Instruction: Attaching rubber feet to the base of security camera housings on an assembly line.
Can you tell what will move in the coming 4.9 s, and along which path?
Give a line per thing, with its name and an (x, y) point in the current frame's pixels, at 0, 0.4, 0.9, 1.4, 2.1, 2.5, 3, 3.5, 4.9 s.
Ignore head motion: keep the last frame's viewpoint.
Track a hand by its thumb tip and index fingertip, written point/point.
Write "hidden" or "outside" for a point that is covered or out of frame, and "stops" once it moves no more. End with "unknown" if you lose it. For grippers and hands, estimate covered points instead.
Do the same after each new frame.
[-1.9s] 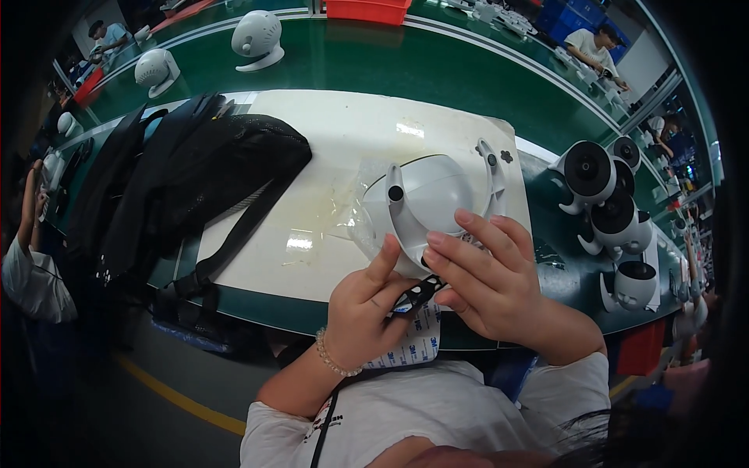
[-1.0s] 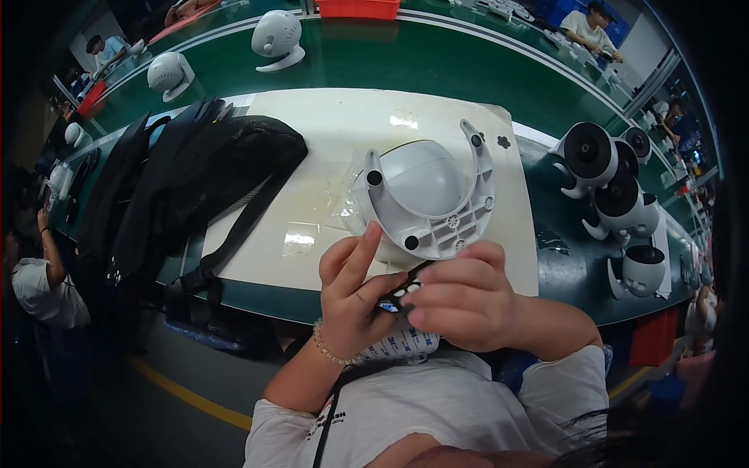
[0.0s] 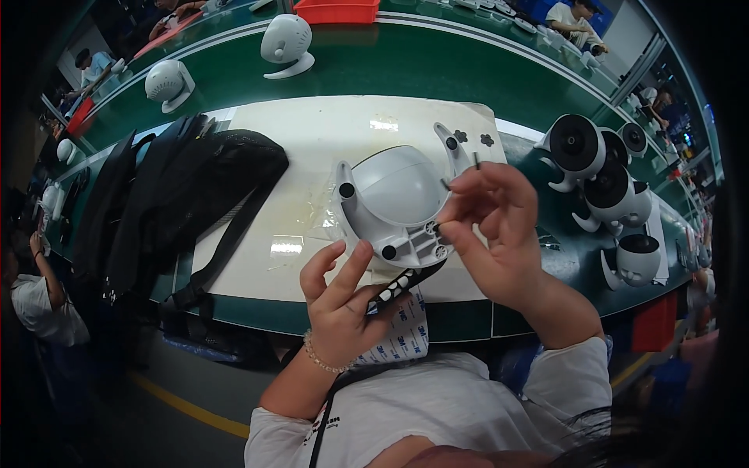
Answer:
white camera housing: (400, 199) (400, 199) (400, 199) (400, 199) (400, 199) (400, 199) (400, 199) (435, 180) (574, 89)
white camera housing: (287, 42) (287, 42) (287, 42) (287, 42) (287, 42) (287, 42) (287, 42) (287, 42) (429, 144)
round black rubber foot: (446, 185) (451, 217) (455, 251) (452, 254) (454, 255) (454, 255) (454, 255) hidden hidden
round black rubber foot: (476, 160) (472, 190) (467, 224) (461, 253) (496, 172) (474, 214) (474, 222) hidden hidden
left hand: (396, 295)/(385, 280) (400, 295)/(391, 281) (401, 293)/(386, 282) (403, 294)/(387, 285) (400, 291)/(382, 281) (398, 291)/(380, 282) (399, 294)/(384, 285) (395, 308)/(385, 293) (393, 312)/(384, 298)
right hand: (453, 232)/(481, 168) (447, 270)/(439, 264) (464, 262)/(487, 194) (470, 278)/(471, 247) (459, 249)/(490, 181) (483, 220)/(482, 211) (484, 234)/(486, 219) (485, 132)/(470, 135) (478, 98)/(466, 111)

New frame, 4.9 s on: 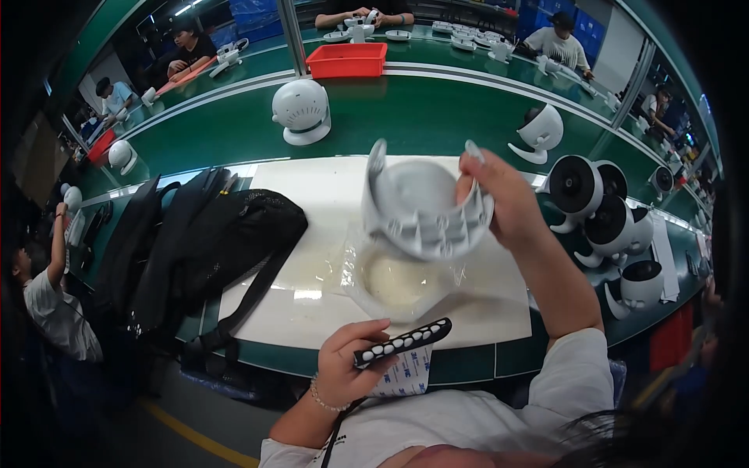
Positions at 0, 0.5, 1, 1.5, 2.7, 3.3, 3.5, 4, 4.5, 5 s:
white camera housing: (421, 208) (410, 267) stops
sheet of black adhesive rubber feet: (401, 343) (392, 349) (391, 345) (388, 347) (405, 358) (404, 378) (408, 373) (391, 347) (399, 340) (407, 342)
left hand: (394, 359)/(385, 346) (391, 362)/(369, 334) (383, 354)/(369, 345) (379, 355)/(365, 349) (393, 361)/(379, 355) (394, 375)/(391, 367) (392, 375)/(389, 371) (387, 356)/(367, 349) (391, 350)/(374, 344) (396, 354)/(380, 345)
right hand: (468, 157)/(458, 171) (437, 355)/(432, 324) (448, 332)/(437, 314) (444, 335)/(439, 316) (456, 317)/(448, 315) (454, 343)/(449, 348) (464, 305)/(452, 305) (449, 335)/(445, 325) (447, 342)/(456, 334) (467, 280)/(487, 241)

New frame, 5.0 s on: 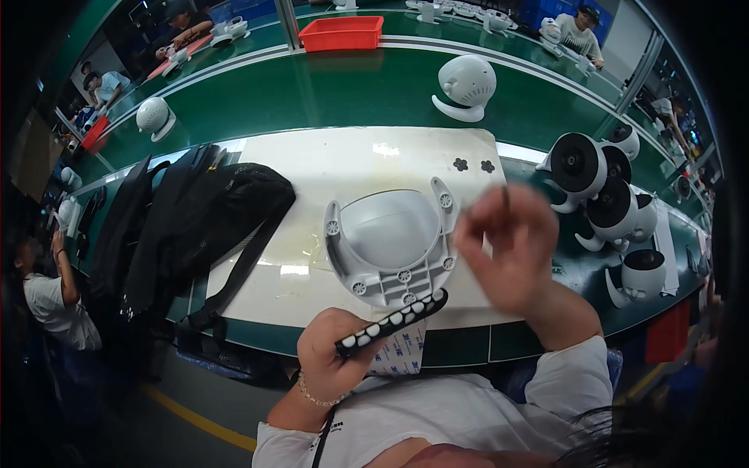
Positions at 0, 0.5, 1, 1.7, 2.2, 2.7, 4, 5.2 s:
white camera housing: (466, 84) (466, 84) (498, 87) (537, 118) (531, 168) stops
sheet of black adhesive rubber feet: (392, 324) (403, 333) (396, 336) (371, 328) (392, 317) (400, 313) (406, 322) (382, 338)
round black rubber foot: hidden hidden hidden hidden hidden (427, 165) (338, 222) (338, 222)
round black rubber foot: hidden hidden hidden hidden hidden (465, 134) (369, 282) (363, 285)
left hand: (381, 336)/(363, 327) (374, 341)/(376, 324) (369, 344)/(371, 326) (361, 331)/(349, 321) (375, 325)/(368, 314) (383, 323)/(374, 309) (384, 336)/(388, 317) (382, 344)/(365, 333)
right hand: (454, 258)/(475, 214) (464, 227)/(456, 203) (479, 128)/(465, 98) (505, 155)/(502, 121) (494, 236)/(498, 187) (455, 193)/(470, 132) (392, 285)/(384, 269) (418, 344)/(414, 320)

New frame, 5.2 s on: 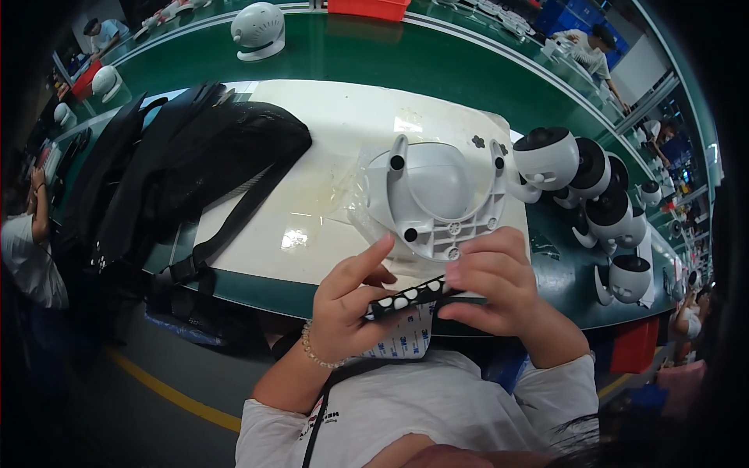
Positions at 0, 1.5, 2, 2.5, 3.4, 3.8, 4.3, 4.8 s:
sheet of black adhesive rubber feet: (410, 298) (421, 312) (433, 302) (429, 291) (420, 286) stops
round black rubber foot: hidden hidden (455, 334) (475, 200) (457, 256) (451, 257) stops
round black rubber foot: hidden hidden (460, 378) (506, 203) (498, 217) (471, 262) (487, 228) (485, 227)
left hand: (403, 307)/(390, 292) (406, 316)/(402, 306) (402, 321)/(407, 309) (405, 301)/(403, 288) (398, 299)/(400, 283) (402, 297)/(400, 281) (406, 291)/(397, 284) (403, 290)/(394, 284)
right hand: (447, 307)/(453, 278) (456, 313)/(468, 297) (447, 367)/(462, 361) (468, 241)/(512, 194) (465, 268)/(501, 204) (465, 270)/(473, 254) (494, 235)/(498, 223) (501, 256)/(499, 228)

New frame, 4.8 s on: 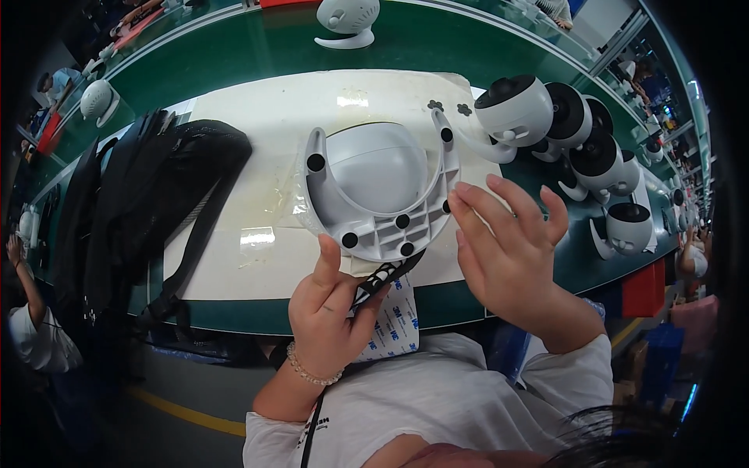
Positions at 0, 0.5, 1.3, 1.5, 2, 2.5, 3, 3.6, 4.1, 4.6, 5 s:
white camera housing: (376, 185) (376, 185) (376, 185) (367, 162) (339, 16) (358, 30) stops
white camera housing: (348, 18) (348, 18) (348, 18) (348, 18) (348, 18) (437, 14) (483, 37) (382, 181) stops
sheet of black adhesive rubber feet: (384, 277) (387, 273) (388, 277) (368, 285) (345, 288) (341, 288) (324, 281) (376, 308) (389, 296) (359, 283) (366, 289)
left hand: (371, 290)/(358, 286) (376, 287)/(361, 280) (373, 291)/(360, 283) (353, 300)/(330, 294) (335, 305)/(315, 294) (331, 307)/(313, 293) (313, 297)/(296, 275) (359, 324)/(344, 311) (378, 309)/(348, 287) (353, 301)/(327, 291) (359, 302)/(332, 295)
right hand: (473, 236)/(462, 206) (492, 231)/(454, 201) (473, 187)/(471, 128) (416, 103)/(400, 114) (317, 57)/(324, 54) (407, 52)/(417, 46) (466, 83)/(459, 72) (416, 122)/(398, 128) (433, 296)/(428, 268) (451, 287)/(466, 262) (436, 268)/(438, 220)

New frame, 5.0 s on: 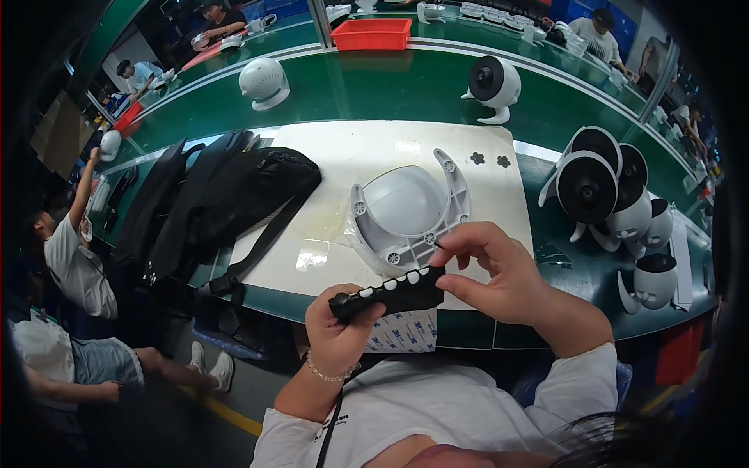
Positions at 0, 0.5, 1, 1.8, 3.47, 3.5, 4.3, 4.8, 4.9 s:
sheet of black adhesive rubber feet: (387, 294) (392, 298) (390, 300) (412, 295) (401, 287) (403, 286) (399, 288) (406, 295) (409, 298)
round black rubber foot: hidden hidden hidden (462, 134) (433, 242) stops
round black rubber foot: hidden hidden hidden (486, 105) (462, 261) (461, 264) (469, 227) stops
left hand: (382, 306)/(363, 295) (391, 303)/(380, 302) (392, 304)/(379, 305) (402, 303)/(390, 291) (399, 291)/(391, 281) (399, 290)/(391, 280) (400, 288)/(387, 278) (399, 303)/(386, 292) (401, 309)/(387, 298)
right hand: (446, 287)/(445, 246) (426, 303)/(433, 284) (434, 309)/(439, 312) (461, 173)/(486, 108) (459, 281)/(437, 251) (461, 276)/(447, 243) (474, 237)/(474, 224) (465, 267)/(465, 243) (444, 298)/(443, 277)

